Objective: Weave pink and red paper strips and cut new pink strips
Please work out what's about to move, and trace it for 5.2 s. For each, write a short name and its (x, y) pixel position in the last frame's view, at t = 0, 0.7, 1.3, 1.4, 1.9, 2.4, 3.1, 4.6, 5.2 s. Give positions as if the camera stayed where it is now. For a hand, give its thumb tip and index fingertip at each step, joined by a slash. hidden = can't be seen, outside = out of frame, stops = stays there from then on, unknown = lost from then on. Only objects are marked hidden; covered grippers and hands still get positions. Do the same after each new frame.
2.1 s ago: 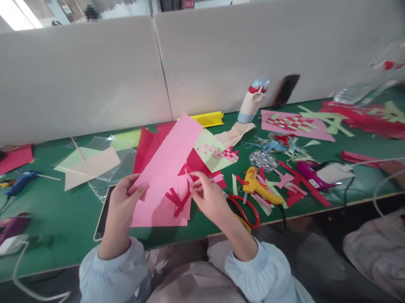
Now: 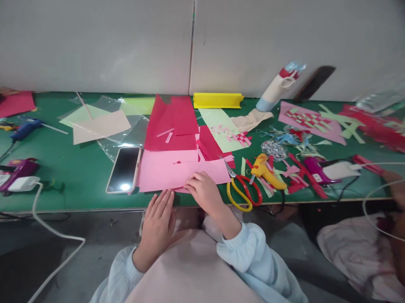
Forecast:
left hand: (171, 210)/(175, 192) (176, 204)/(173, 183) (173, 206)/(172, 186) (172, 208)/(172, 188) (168, 205)/(167, 186) (171, 204)/(168, 185) (169, 206)/(166, 186) (165, 201)/(159, 184) (161, 201)/(159, 185)
right hand: (185, 186)/(185, 188) (185, 180)/(185, 185) (184, 182)/(186, 184) (184, 182)/(186, 185) (184, 182)/(186, 185) (183, 183)/(185, 184) (173, 182)/(175, 184) (173, 180)/(175, 181) (169, 182)/(175, 180)

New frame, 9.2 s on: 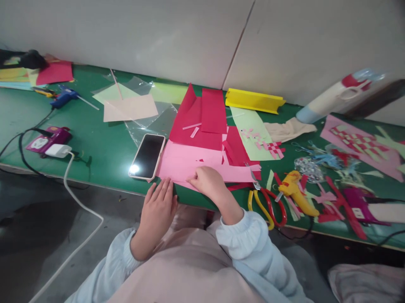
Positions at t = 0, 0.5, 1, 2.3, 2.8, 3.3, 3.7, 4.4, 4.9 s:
left hand: (174, 195)/(174, 182) (174, 196)/(173, 181) (175, 196)/(176, 181) (182, 198)/(183, 183) (185, 200)/(186, 182) (191, 201)/(191, 184) (192, 201)/(187, 182) (188, 199)/(183, 181) (199, 201)/(199, 186)
right hand: (189, 178)/(195, 181) (188, 179)/(194, 181) (188, 179)/(194, 181) (200, 183)/(206, 188) (199, 184)/(206, 189) (199, 184)/(205, 188) (199, 183)/(205, 188) (198, 184)/(205, 188) (216, 186)/(220, 190)

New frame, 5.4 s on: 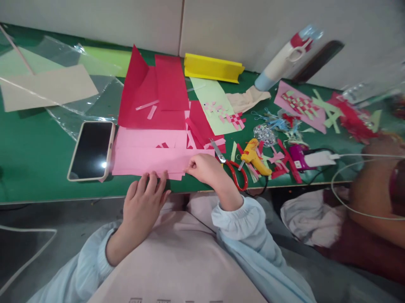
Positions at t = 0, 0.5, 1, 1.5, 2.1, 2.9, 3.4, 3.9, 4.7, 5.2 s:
scissors with red and yellow handles: (230, 166) (230, 166) (230, 166) (230, 166) (225, 167) (234, 161) (239, 164) stops
left hand: (167, 189)/(165, 171) (177, 188)/(177, 172) (179, 190)/(179, 173) (180, 189)/(182, 172) (183, 189)/(184, 172) (185, 189)/(185, 172) (190, 192)/(186, 173) (191, 192)/(190, 173) (196, 191)/(200, 173) (196, 191)/(203, 172)
right hand: (184, 169)/(190, 172) (185, 170)/(189, 171) (194, 173)/(198, 176) (198, 172)/(199, 174) (223, 183)/(235, 171) (230, 172)/(229, 163) (205, 170)/(209, 173) (205, 171)/(209, 172) (212, 172)/(215, 174) (211, 172)/(214, 172)

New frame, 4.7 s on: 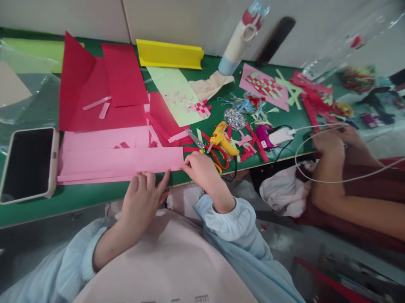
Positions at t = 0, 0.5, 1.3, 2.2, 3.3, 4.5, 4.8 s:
left hand: (165, 188)/(167, 169) (166, 188)/(171, 168) (161, 184)/(173, 168) (125, 194)/(117, 175) (95, 197)/(90, 178) (100, 195)/(99, 172) (135, 191)/(139, 177)
right hand: (180, 166)/(185, 167) (179, 166)/(184, 166) (190, 181)/(182, 169) (177, 179)/(173, 167) (140, 187)/(137, 173) (183, 182)/(183, 168) (149, 187)/(144, 175)

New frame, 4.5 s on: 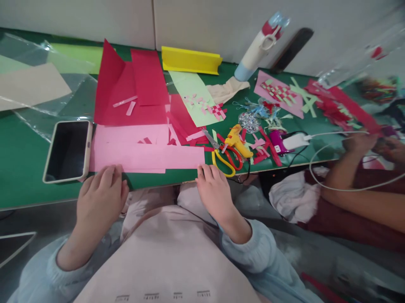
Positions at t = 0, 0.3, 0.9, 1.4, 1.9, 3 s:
long pink paper sheet: (149, 157) (149, 156) (150, 156) (149, 157) (150, 157) (135, 154)
left hand: (125, 183)/(125, 163) (155, 182)/(158, 171) (133, 184)/(138, 167) (115, 185)/(120, 165) (112, 183)/(114, 170) (53, 144)/(67, 145)
right hand: (199, 178)/(198, 165) (167, 180)/(163, 168) (194, 181)/(189, 168) (206, 180)/(203, 168) (166, 166)/(164, 160) (140, 159)/(142, 150)

